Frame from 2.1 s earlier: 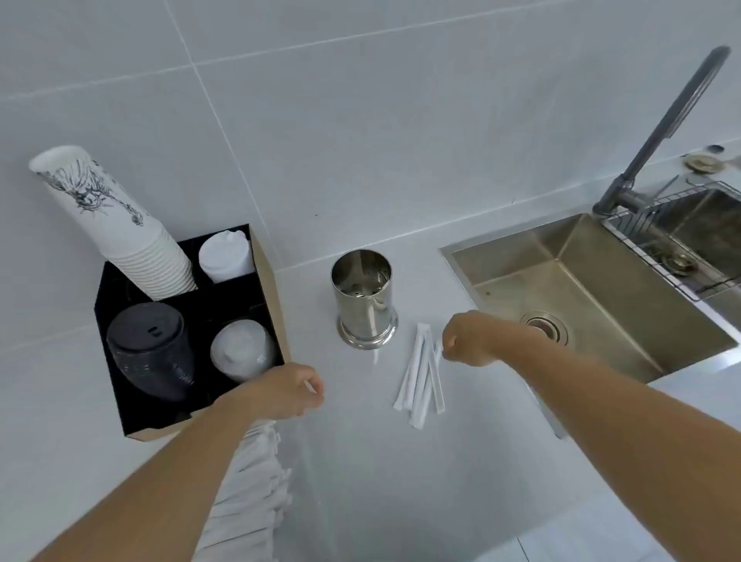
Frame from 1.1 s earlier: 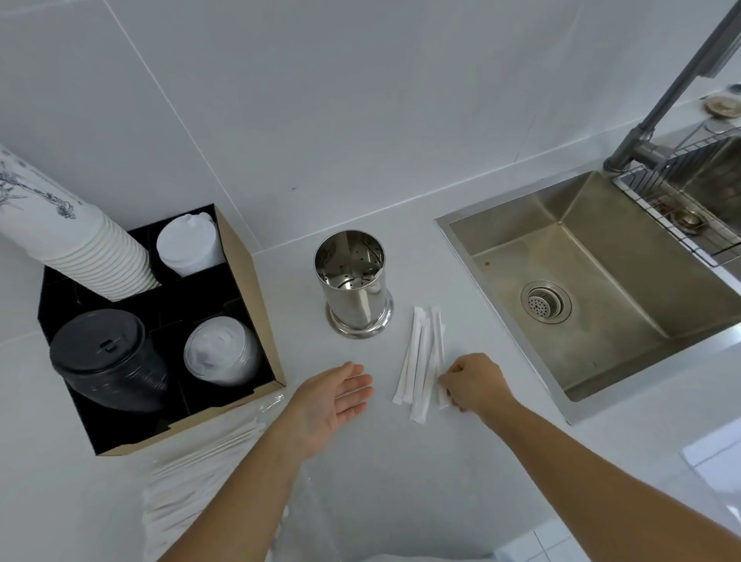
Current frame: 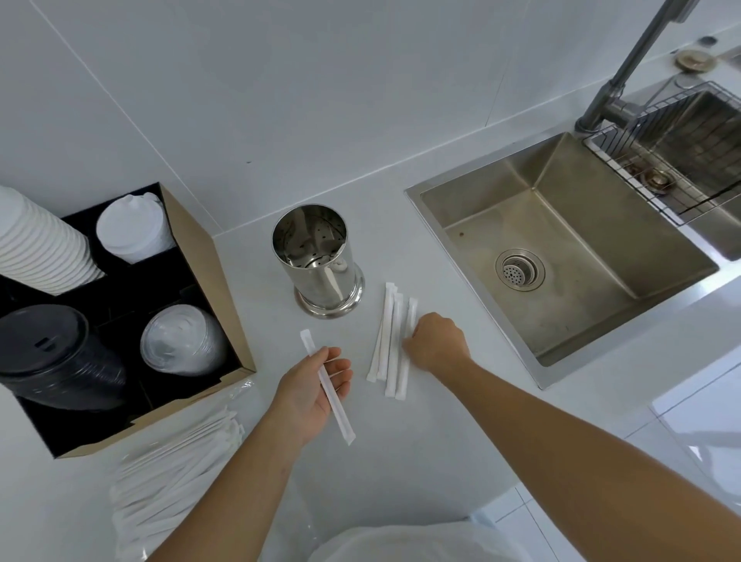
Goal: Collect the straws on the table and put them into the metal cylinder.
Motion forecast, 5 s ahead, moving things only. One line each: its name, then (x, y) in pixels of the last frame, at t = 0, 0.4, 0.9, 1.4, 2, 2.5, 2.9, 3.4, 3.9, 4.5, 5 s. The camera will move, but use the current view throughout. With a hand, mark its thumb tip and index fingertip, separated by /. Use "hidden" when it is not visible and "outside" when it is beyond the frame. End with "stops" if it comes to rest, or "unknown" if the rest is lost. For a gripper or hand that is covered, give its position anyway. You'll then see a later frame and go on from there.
white paper-wrapped straw: (328, 387) (331, 386) (353, 389) (342, 390) (332, 389) (332, 388) (340, 385) (328, 391) (319, 393) (324, 390) (326, 383)
white paper-wrapped straw: (406, 349) (422, 348) (376, 366) (344, 390) (333, 390) (334, 389) (342, 386) (331, 393) (324, 393) (330, 390) (331, 384)
white paper-wrapped straw: (395, 345) (395, 345) (395, 345) (395, 345) (397, 345) (412, 349) (342, 380) (327, 389) (316, 391) (321, 390) (321, 382)
white paper-wrapped straw: (387, 333) (387, 333) (387, 333) (387, 333) (387, 333) (387, 333) (387, 333) (380, 334) (384, 338) (368, 339) (327, 372)
left hand: (329, 350)/(342, 355) (331, 350)/(344, 355) (336, 336)/(363, 351) (340, 348)/(355, 356) (329, 349)/(345, 356) (331, 346)/(347, 355) (318, 330)/(356, 345) (319, 342)/(339, 350) (309, 342)/(331, 351) (309, 338)/(337, 349) (301, 331)/(337, 342)
right hand: (417, 344)/(420, 346) (423, 345)/(425, 342) (381, 358)/(379, 362) (408, 343)/(402, 346) (402, 339)/(408, 339) (410, 345)/(416, 345) (351, 367)/(345, 371) (381, 338)/(391, 340) (400, 335)/(393, 333) (374, 357)/(371, 351) (366, 344)/(366, 343)

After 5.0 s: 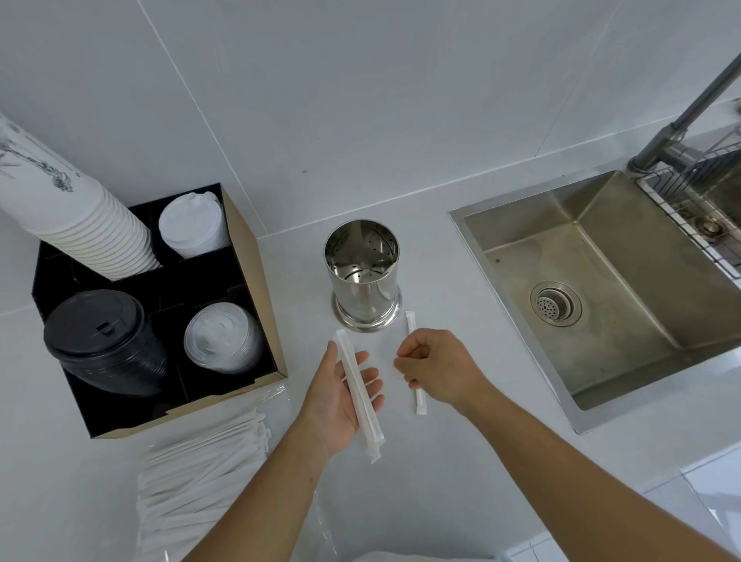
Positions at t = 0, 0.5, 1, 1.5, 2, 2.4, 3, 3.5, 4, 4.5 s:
white paper-wrapped straw: (358, 399) (349, 394) (347, 394) (356, 395) (343, 387) (343, 365) (372, 374) (386, 339) (384, 238) (385, 242)
white paper-wrapped straw: (359, 399) (350, 394) (348, 394) (358, 395) (343, 387) (343, 365) (372, 374) (386, 339) (384, 238) (385, 242)
white paper-wrapped straw: (360, 399) (350, 394) (349, 393) (358, 394) (343, 387) (343, 365) (372, 374) (386, 339) (384, 238) (385, 243)
white paper-wrapped straw: (362, 388) (351, 386) (348, 385) (355, 397) (335, 396) (334, 377) (369, 399) (384, 366) (380, 219) (374, 212)
white paper-wrapped straw: (416, 363) (418, 362) (405, 373) (360, 387) (343, 387) (342, 366) (371, 376) (386, 342) (383, 235) (384, 239)
left hand: (338, 343)/(372, 358) (338, 342)/(364, 357) (328, 343)/(361, 356) (326, 343)/(367, 355) (340, 344)/(346, 356) (325, 338)/(344, 347) (321, 332)/(345, 336) (355, 341)/(365, 335) (368, 257)/(382, 230) (367, 260)/(367, 264)
right hand: (402, 364)/(404, 364) (421, 364)/(424, 362) (406, 374)/(410, 380) (370, 383)/(362, 382) (388, 374)/(387, 385) (394, 363)/(375, 389) (398, 365)/(404, 372) (402, 324)/(412, 324) (402, 217)/(412, 219) (384, 244)/(380, 234)

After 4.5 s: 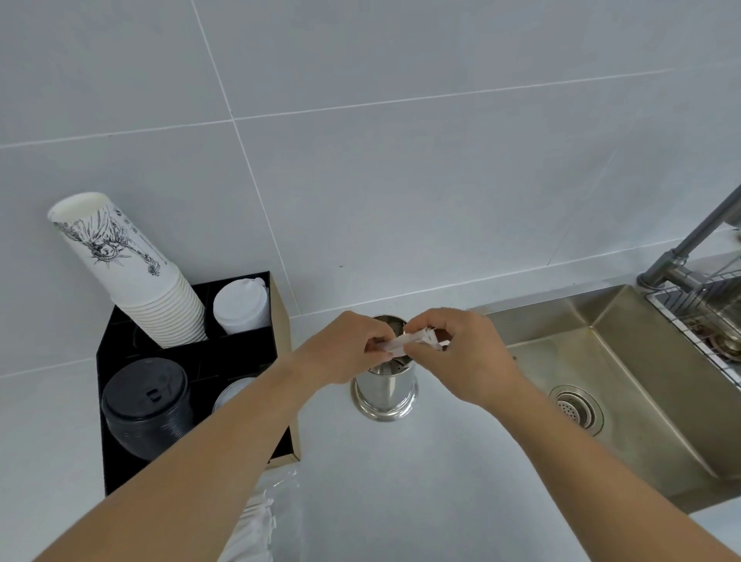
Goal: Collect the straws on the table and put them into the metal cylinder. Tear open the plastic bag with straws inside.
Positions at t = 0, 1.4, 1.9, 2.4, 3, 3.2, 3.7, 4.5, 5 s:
clear plastic bag: (262, 524) (262, 524) (262, 524) outside outside outside outside outside outside
bunch of white paper-wrapped straws: (251, 531) (251, 531) (251, 531) outside outside outside stops
left hand: (390, 354)/(389, 358) (153, 554)/(165, 549) outside outside outside outside outside outside/(267, 560) (262, 499)/(268, 497)
right hand: (408, 345)/(404, 337) (383, 432)/(369, 436) (320, 525)/(318, 522) outside (435, 550)/outside (472, 537)/outside (414, 550)/(413, 502) outside/(290, 516) outside/(285, 534)

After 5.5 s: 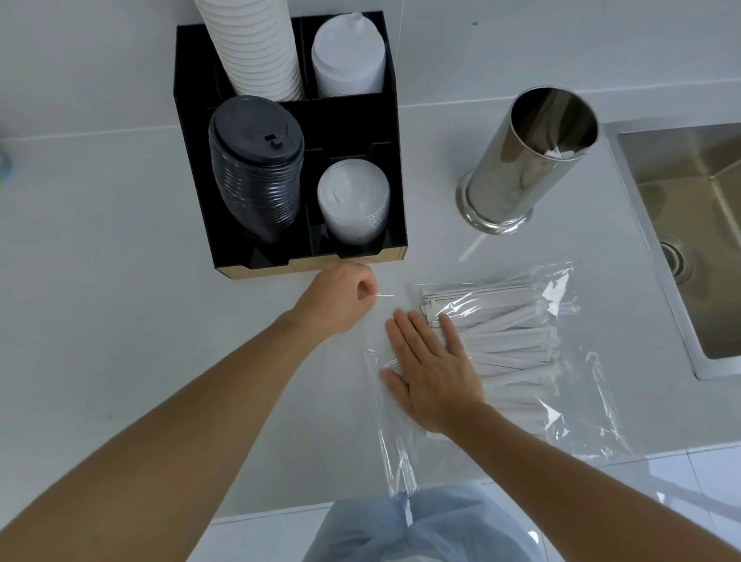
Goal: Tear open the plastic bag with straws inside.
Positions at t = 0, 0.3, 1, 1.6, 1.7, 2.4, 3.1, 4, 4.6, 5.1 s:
clear plastic bag: (489, 371) (488, 372) (490, 371) (489, 374) (489, 374) (480, 377) (463, 374) (485, 377) (484, 390) (487, 389)
bunch of white paper-wrapped straws: (494, 353) (494, 353) (494, 353) (494, 353) (494, 353) (494, 353) (494, 353) (493, 371) (496, 386) (509, 389)
left hand: (370, 293)/(372, 294) (372, 292)/(377, 292) (366, 306)/(369, 313) (358, 310)/(364, 317) (360, 314)/(368, 306) (359, 347)/(380, 336) (318, 402)/(328, 396) (449, 478)/(459, 509) (466, 483)/(478, 498) (434, 451)/(436, 450)
right hand: (388, 368)/(397, 324) (388, 368)/(396, 323) (401, 390)/(403, 347) (408, 403)/(417, 359) (408, 401)/(417, 358) (415, 411)/(421, 364) (439, 380)/(432, 347) (459, 280)/(459, 286) (476, 291)/(478, 300) (510, 298)/(516, 303)

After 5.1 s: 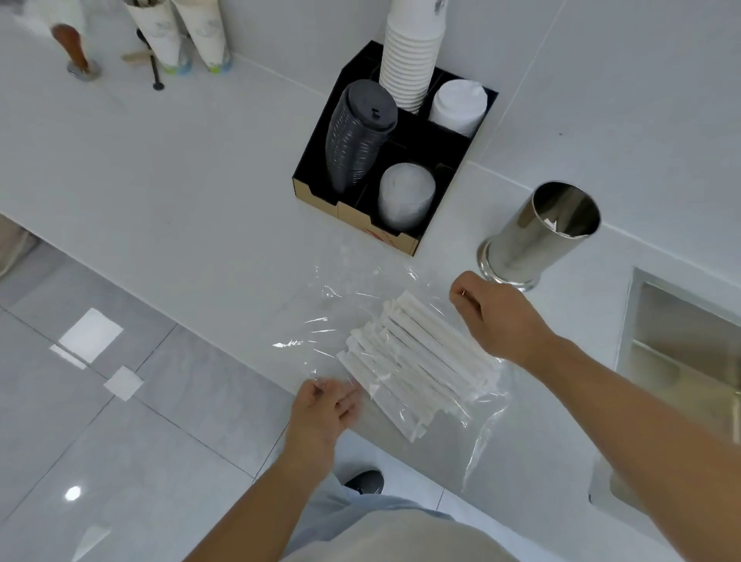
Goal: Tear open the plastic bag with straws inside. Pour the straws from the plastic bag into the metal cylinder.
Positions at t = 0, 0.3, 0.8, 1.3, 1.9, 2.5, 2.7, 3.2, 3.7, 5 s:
clear plastic bag: (405, 359) (397, 317) (422, 195) (450, 107) (468, 100) (573, 69) (615, 49) outside outside outside
bunch of white paper-wrapped straws: (419, 365) (405, 345) (420, 250) (441, 192) (447, 194) (513, 178) (559, 176) (686, 272) (725, 332) (697, 275)
left hand: (339, 380)/(341, 382) (349, 342)/(347, 347) (350, 247)/(354, 243) (387, 161)/(417, 149) (401, 114)/(435, 125) (498, 90)/(523, 83) (539, 68)/(573, 64) (641, 150)/(700, 173) (649, 219)/(726, 249) (617, 208)/(669, 196)
right hand: (459, 294)/(461, 302) (467, 254)/(470, 261) (517, 96)/(522, 117) outside outside outside outside outside outside outside

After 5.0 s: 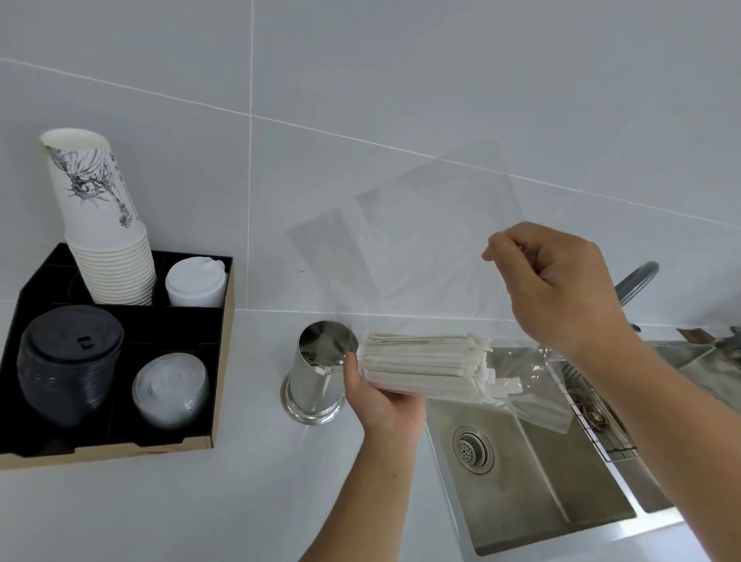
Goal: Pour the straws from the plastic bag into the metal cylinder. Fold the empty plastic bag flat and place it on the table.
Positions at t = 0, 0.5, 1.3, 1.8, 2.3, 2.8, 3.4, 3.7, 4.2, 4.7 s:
clear plastic bag: (434, 290) (421, 273) (392, 222) (407, 210) (418, 224) (451, 213) (563, 214) (610, 208) (519, 247) (348, 361)
bunch of white paper-wrapped straws: (428, 367) (390, 352) (332, 346) stops
left hand: (358, 347)/(384, 328) (355, 343)/(384, 325) (352, 337)/(377, 332) (373, 339)/(390, 336) (381, 352)/(388, 351) (401, 353)/(408, 351) (425, 348)/(429, 345) (421, 342)/(423, 341) (328, 320)/(332, 321) (150, 368)/(157, 370)
right hand: (498, 236)/(484, 262) (477, 211)/(480, 244) (412, 132)/(412, 159) (445, 121)/(445, 148) (455, 136)/(453, 163) (518, 120)/(508, 151) (697, 92)/(676, 129) outside/(739, 149) (675, 195)/(648, 212) (528, 262)/(517, 283)

